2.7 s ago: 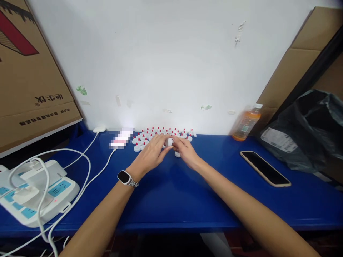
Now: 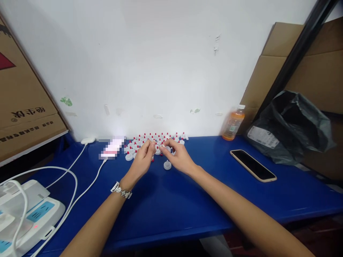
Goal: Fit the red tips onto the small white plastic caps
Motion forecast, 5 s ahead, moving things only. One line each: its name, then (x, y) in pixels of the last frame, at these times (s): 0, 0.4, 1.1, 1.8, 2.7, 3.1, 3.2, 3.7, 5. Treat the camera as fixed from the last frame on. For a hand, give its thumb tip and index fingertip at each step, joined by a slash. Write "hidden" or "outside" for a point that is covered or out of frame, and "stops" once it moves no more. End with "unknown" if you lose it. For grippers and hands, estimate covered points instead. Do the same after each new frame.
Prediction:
small white plastic cap: hidden hidden (153, 155) (154, 153) (151, 169) (147, 166) (148, 166) (153, 169) (153, 169)
left hand: (156, 143)/(155, 152) (158, 152)/(159, 150) (158, 150)/(160, 150) (161, 157)/(161, 154) (158, 172)/(159, 166) (153, 168)/(155, 162) (155, 167)/(155, 163) (153, 168)/(154, 161) (159, 157)/(159, 149)
right hand: (162, 149)/(163, 151) (164, 147)/(164, 149) (157, 159)/(159, 152) (158, 145)/(161, 157) (166, 160)/(166, 158) (164, 165)/(161, 163) (164, 166)/(161, 162) (164, 162)/(162, 160) (160, 145)/(164, 156)

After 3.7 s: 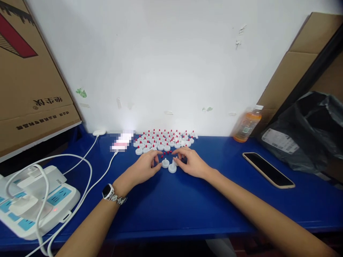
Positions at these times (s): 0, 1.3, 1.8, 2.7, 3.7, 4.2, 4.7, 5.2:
small white plastic cap: hidden (171, 146) (156, 139) (162, 163) stops
small white plastic cap: hidden hidden hidden hidden (161, 142) (163, 146) (157, 151) (155, 159)
left hand: (164, 163)/(164, 157) (172, 153)/(172, 144) (161, 144)/(162, 141) (159, 159)/(164, 152) (162, 148)/(162, 139) (163, 150)/(166, 142) (160, 156)/(160, 150) (153, 161)/(158, 151)
right hand: (175, 159)/(173, 156) (174, 140)/(177, 152) (180, 136)/(183, 148) (183, 153)/(180, 153) (164, 137)/(167, 143) (172, 147)/(175, 152) (169, 148)/(167, 149) (167, 149)/(166, 151)

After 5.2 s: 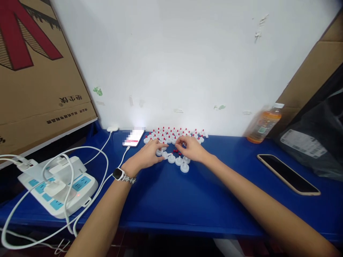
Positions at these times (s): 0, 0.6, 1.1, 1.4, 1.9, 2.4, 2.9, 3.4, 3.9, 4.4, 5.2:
small white plastic cap: hidden hidden (175, 143) (161, 138) (158, 146) (160, 154) stops
small white plastic cap: hidden hidden hidden hidden hidden hidden hidden hidden (174, 143) (166, 138) (166, 150)
left hand: (163, 157)/(168, 147) (158, 148)/(157, 143) (180, 149)/(180, 142) (169, 142)/(168, 137) (163, 150)/(162, 146) (163, 158)/(163, 152) (161, 157)/(162, 152) (160, 158)/(162, 151) (177, 147)/(177, 142) (170, 142)/(170, 133) (168, 148)/(168, 147)
right hand: (177, 146)/(176, 148) (159, 143)/(160, 145) (177, 138)/(181, 147) (187, 133)/(192, 142) (165, 156)/(168, 152) (164, 160)/(164, 153) (161, 146)/(163, 144) (163, 144)/(164, 142) (175, 137)/(179, 144) (187, 140)/(191, 146) (180, 138)/(180, 137)

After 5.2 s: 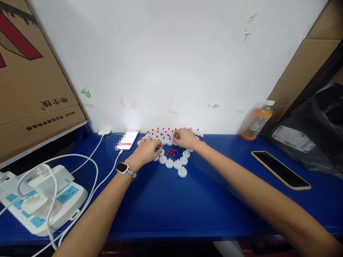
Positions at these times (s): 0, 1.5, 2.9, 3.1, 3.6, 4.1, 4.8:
small white plastic cap: hidden (168, 143) (153, 143) (153, 144) hidden hidden hidden
left hand: (163, 150)/(163, 149) (171, 148)/(174, 141) (161, 145)/(160, 134) (158, 144)/(159, 141) (158, 144)/(158, 138) (171, 147)/(171, 142) (168, 148)/(167, 139)
right hand: (175, 139)/(175, 138) (172, 138)/(176, 145) (168, 140)/(169, 139) (165, 143)/(165, 143) (162, 135)/(164, 137) (170, 139)/(175, 146) (173, 142)/(173, 144)

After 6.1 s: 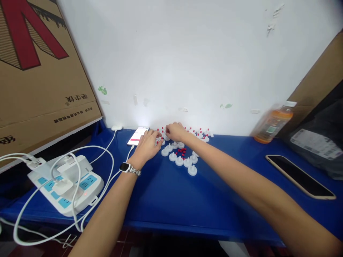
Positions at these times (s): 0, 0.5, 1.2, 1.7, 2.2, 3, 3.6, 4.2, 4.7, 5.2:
small white plastic cap: hidden hidden hidden hidden hidden (183, 140) (176, 140) hidden hidden hidden
left hand: (163, 139)/(162, 137) (185, 144)/(186, 138) (184, 147)/(182, 131) (184, 144)/(181, 130) (165, 138)/(165, 133) (183, 142)/(184, 136) (180, 144)/(180, 136) (174, 141)/(174, 138) (175, 143)/(176, 141) (183, 144)/(182, 134)
right hand: (167, 132)/(168, 134) (184, 135)/(189, 143) (189, 142)/(190, 148) (196, 142)/(194, 143) (181, 137)/(181, 136) (192, 131)/(197, 141) (187, 143)/(185, 143) (190, 141)/(188, 142) (188, 138)/(187, 137) (185, 134)/(185, 136)

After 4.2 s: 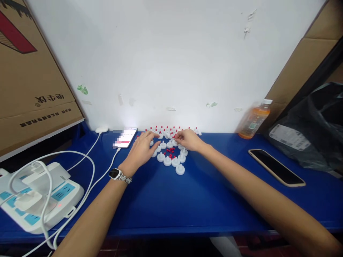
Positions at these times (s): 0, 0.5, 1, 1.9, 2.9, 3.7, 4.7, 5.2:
small white plastic cap: hidden hidden (168, 136) (156, 136) hidden hidden hidden hidden
small white plastic cap: hidden hidden hidden hidden hidden (163, 140) (168, 135) hidden
left hand: (161, 142)/(161, 139) (162, 143)/(163, 142) (169, 144)/(168, 134) (163, 140)/(163, 133) (153, 140)/(153, 140) (168, 144)/(168, 138) (169, 148)/(166, 135) (160, 142)/(161, 141)
right hand: (177, 140)/(176, 142) (175, 138)/(175, 137) (171, 134)/(172, 136) (186, 131)/(186, 141) (161, 138)/(163, 139) (166, 136)/(169, 141) (172, 134)/(172, 136) (171, 137)/(169, 138)

